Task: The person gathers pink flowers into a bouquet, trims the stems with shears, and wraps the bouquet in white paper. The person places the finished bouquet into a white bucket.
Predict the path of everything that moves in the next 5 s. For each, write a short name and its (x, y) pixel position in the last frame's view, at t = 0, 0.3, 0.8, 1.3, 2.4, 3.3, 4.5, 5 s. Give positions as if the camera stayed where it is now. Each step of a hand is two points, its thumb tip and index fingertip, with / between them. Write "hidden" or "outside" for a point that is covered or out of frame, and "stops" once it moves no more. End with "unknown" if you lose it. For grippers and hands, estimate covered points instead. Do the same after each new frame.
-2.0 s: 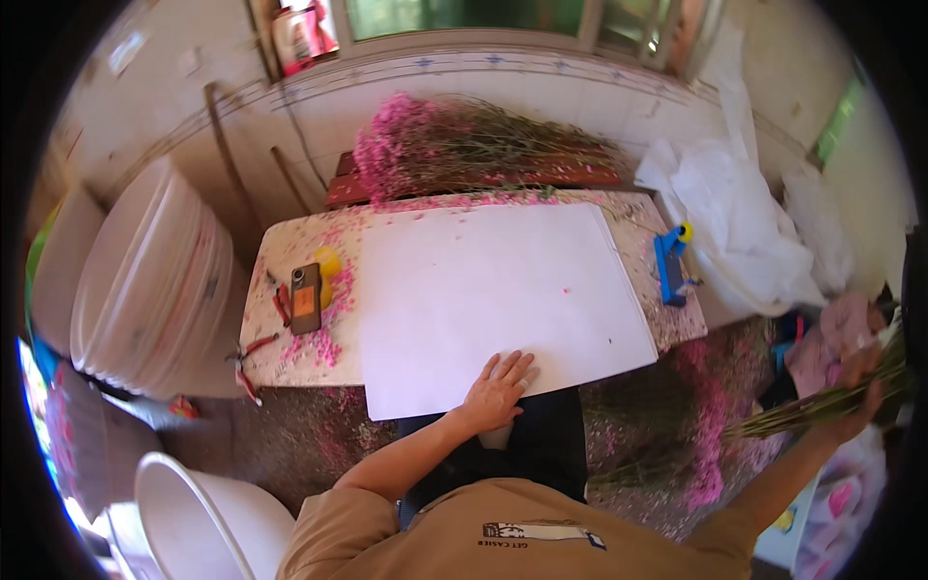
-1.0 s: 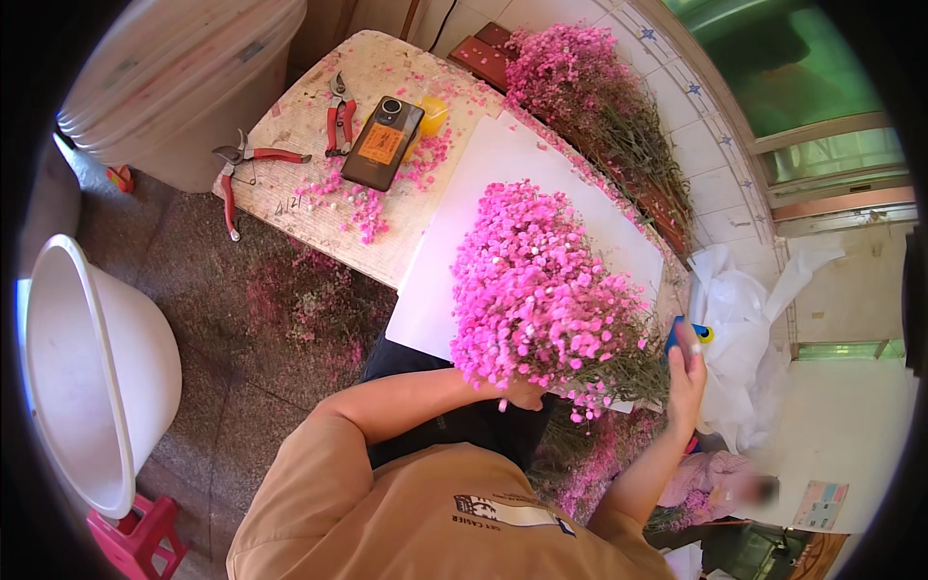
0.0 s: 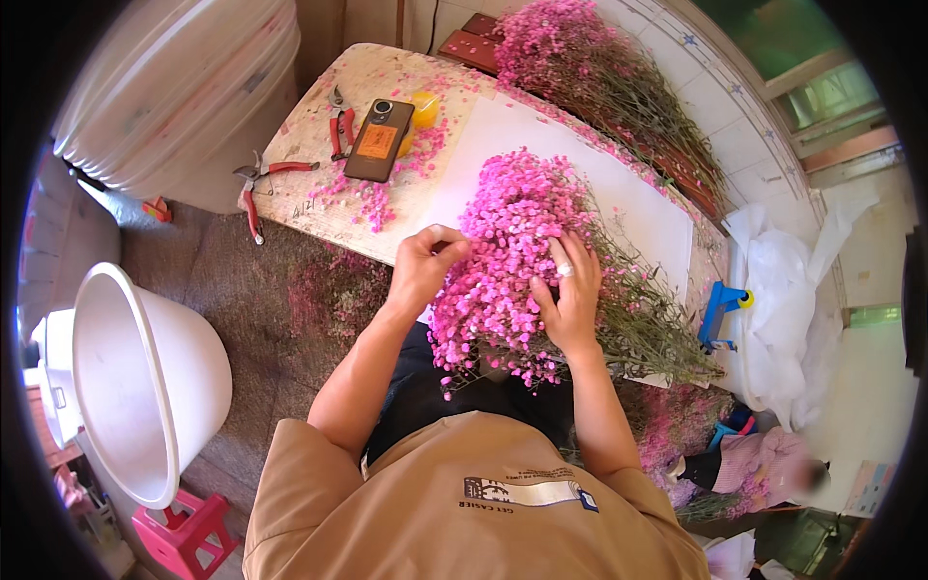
bunch of pink flowers: (548, 283) (549, 283) (548, 282) (566, 290) (593, 305) (554, 262) (552, 270) (618, 235)
left hand: (464, 244)/(466, 247) (486, 234)/(495, 230) (470, 207)/(478, 211) (519, 245)/(518, 236) (494, 452)/(508, 420) (522, 359)/(520, 337) (525, 358)/(525, 318) (516, 296)/(515, 278)
right hand: (533, 278)/(556, 240) (529, 285)/(549, 247) (530, 286)/(547, 250) (526, 290)/(546, 253) (714, 342)/(714, 343) (613, 327)/(632, 258) (563, 234)/(547, 201) (715, 174)/(712, 145)

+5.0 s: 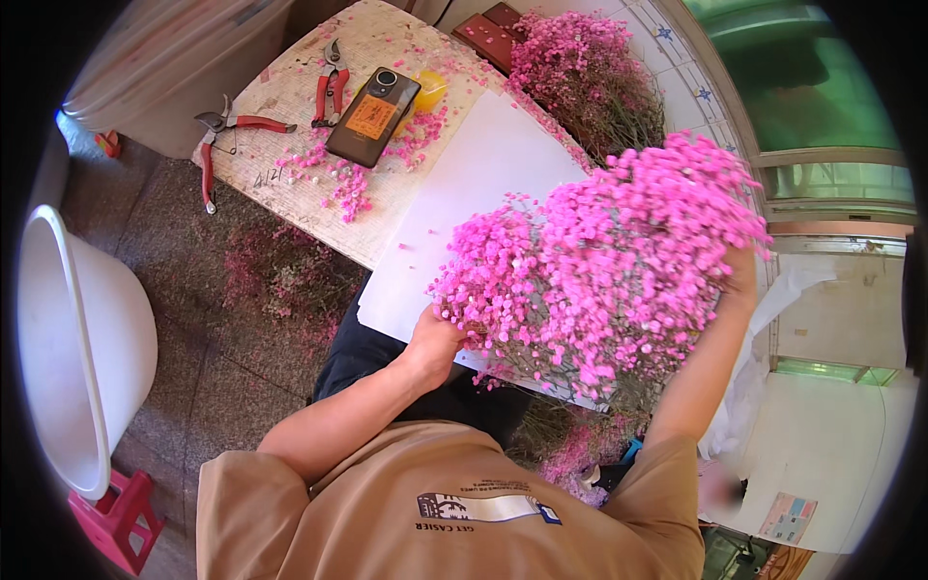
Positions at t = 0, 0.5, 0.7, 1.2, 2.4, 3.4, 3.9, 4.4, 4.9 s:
bunch of pink flowers: (602, 275) (525, 323) (536, 311) (526, 316) (521, 318) (528, 322) stops
left hand: (487, 316)/(486, 296) (476, 314)/(481, 303) (481, 324)/(486, 299) (484, 313)/(486, 293) (482, 372)/(475, 322) (475, 266)/(479, 247) (480, 272)/(474, 264) (475, 279)/(470, 273) (482, 277)/(477, 270)
right hand: (703, 236)/(707, 208) (535, 286)/(519, 261) (565, 241)/(559, 215) (534, 273)/(536, 246) (526, 237)/(538, 240) (523, 339)/(519, 272) stops

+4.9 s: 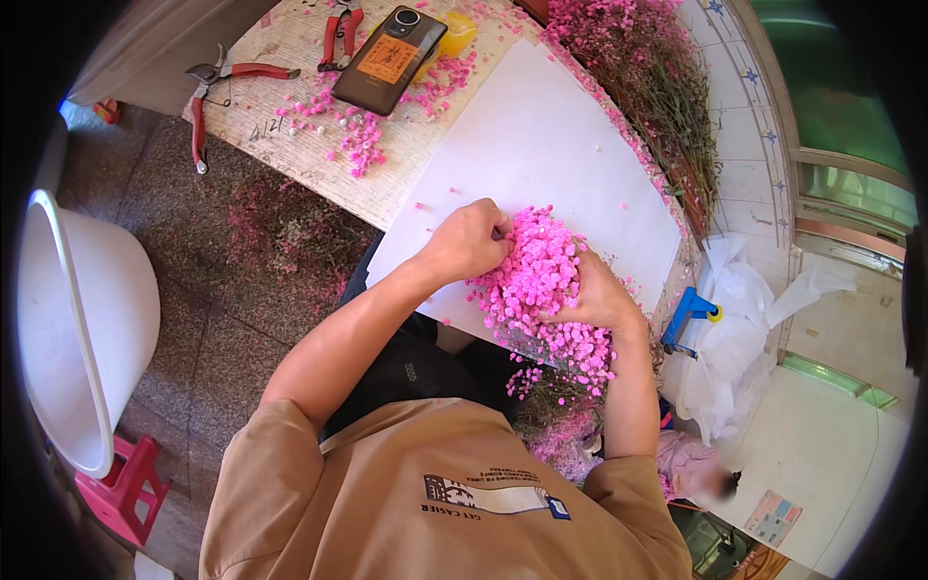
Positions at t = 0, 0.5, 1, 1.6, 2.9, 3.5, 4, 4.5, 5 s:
left hand: (507, 242)/(501, 234) (512, 242)/(510, 234) (433, 292)/(458, 290) (531, 237)/(533, 230) (523, 238)/(529, 231) (523, 245)/(535, 234) (507, 226)/(511, 219) (505, 259)/(524, 244) (514, 260)/(524, 250)

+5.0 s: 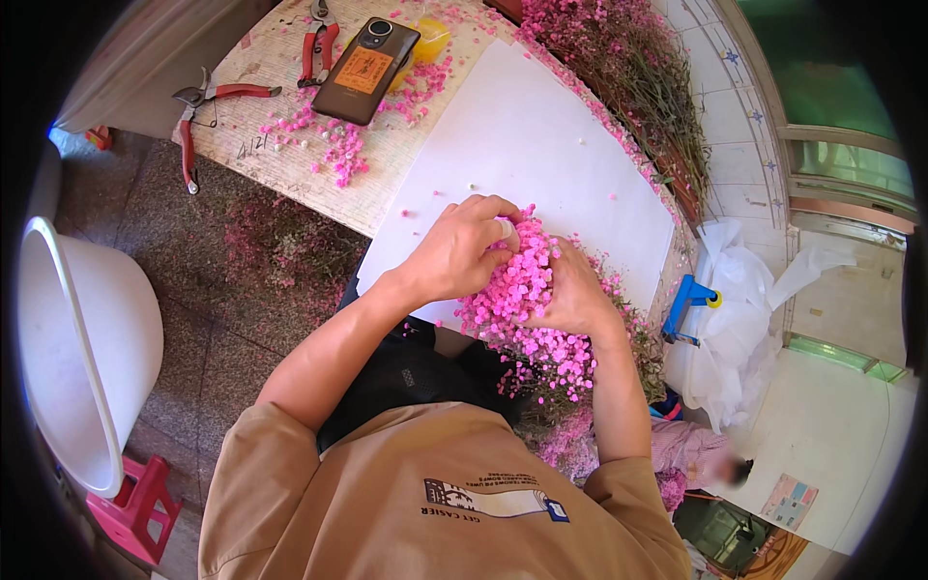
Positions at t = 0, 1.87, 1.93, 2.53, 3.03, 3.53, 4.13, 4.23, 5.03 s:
bunch of pink flowers: (541, 307) (538, 307) (537, 308) (541, 311) (557, 323) (529, 312) (583, 379) (584, 387) (603, 413)
white paper sheet: (519, 191) (519, 191) (519, 191) (519, 191) (519, 191) (519, 191) (519, 191) (519, 191) (593, 174)
left hand: (501, 257)/(511, 247) (470, 257)/(480, 247) (455, 283)/(475, 274) (490, 292)/(497, 287) (538, 304)/(541, 292) (457, 364)/(464, 350) (456, 323)/(469, 308) (454, 325)/(462, 314) (692, 225)/(684, 222)
right hand: (520, 318)/(537, 237) (517, 317)/(532, 236) (518, 318)/(531, 238) (518, 314)/(533, 252) (511, 307)/(523, 255) (513, 316)/(534, 278) (601, 406)/(625, 349) (606, 414)/(629, 361) (633, 435)/(640, 427)

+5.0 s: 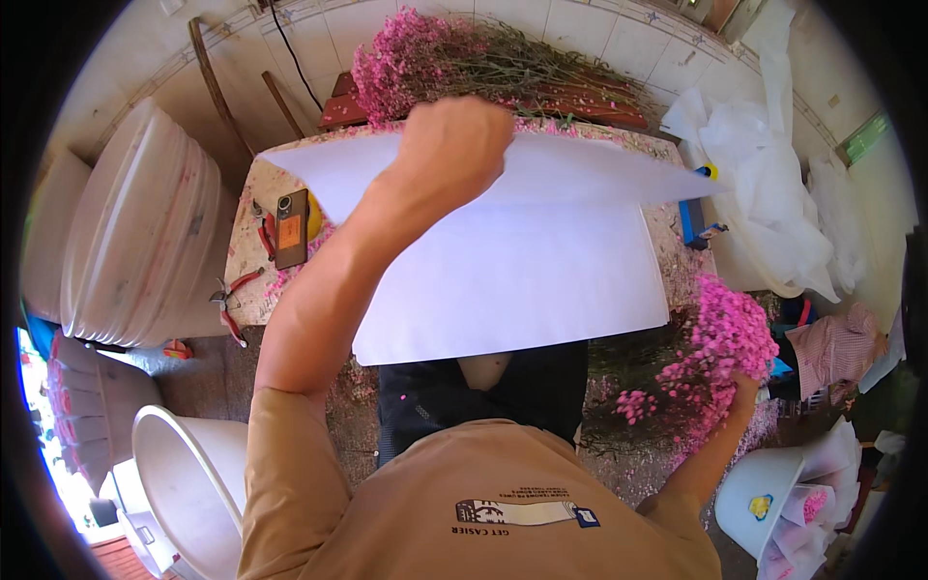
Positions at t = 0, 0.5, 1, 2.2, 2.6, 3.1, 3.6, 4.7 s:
bunch of pink flowers: (703, 362) (825, 288) (478, 265) (496, 266) (488, 259) stops
white paper sheet: (500, 171) (513, 223) (499, 227) stops
left hand: (493, 149)/(493, 153) (498, 327)/(500, 312) (500, 360)/(501, 347) (477, 227)/(461, 194) (467, 237)/(458, 208) (463, 241)/(456, 210) (474, 233)/(467, 200) (479, 235)/(469, 202)
right hand: (737, 366)/(745, 353) (864, 289)/(883, 267) (431, 281)/(423, 218) (483, 282)/(486, 215) (572, 119)/(576, 114) (562, 81)/(561, 77) (574, 70)/(579, 72) (557, 80)/(562, 74)

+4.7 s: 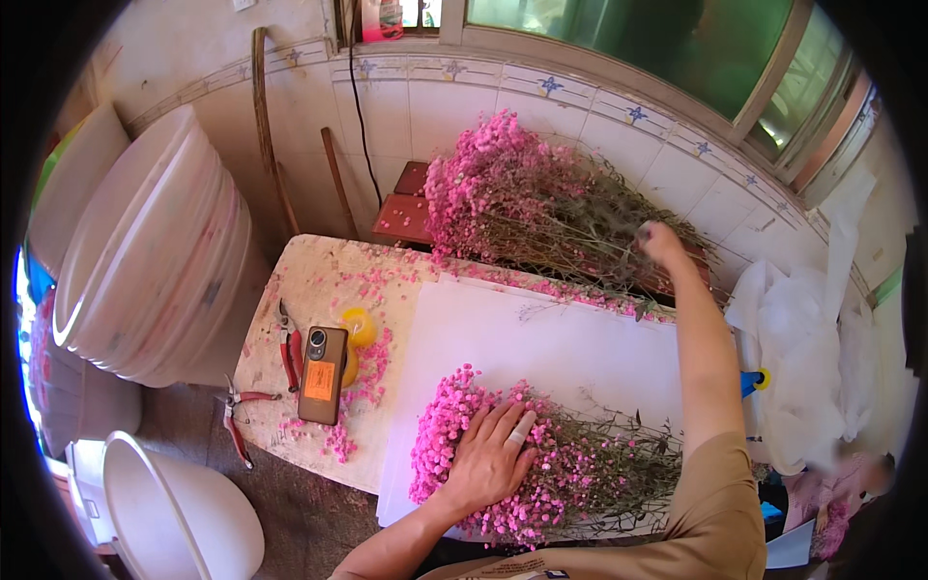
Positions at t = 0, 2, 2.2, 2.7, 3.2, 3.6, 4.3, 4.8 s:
pink flower stem: hidden hidden hidden (540, 205) (478, 59) (581, 122) (578, 155) hidden
long pink flower stem: hidden hidden hidden hidden hidden hidden (561, 276) (611, 228)
left hand: (533, 450)/(531, 413) (67, 458)/(66, 437) (195, 474)/(184, 458) (267, 460)/(259, 439) (445, 358)/(453, 343) stops
right hand: (638, 239)/(643, 232) (659, 300)/(660, 286) (638, 282)/(641, 271) (616, 225)/(622, 224) (743, 31)/(736, 22) (657, 154)/(665, 145) (626, 299)/(624, 283) (669, 213)/(679, 215)

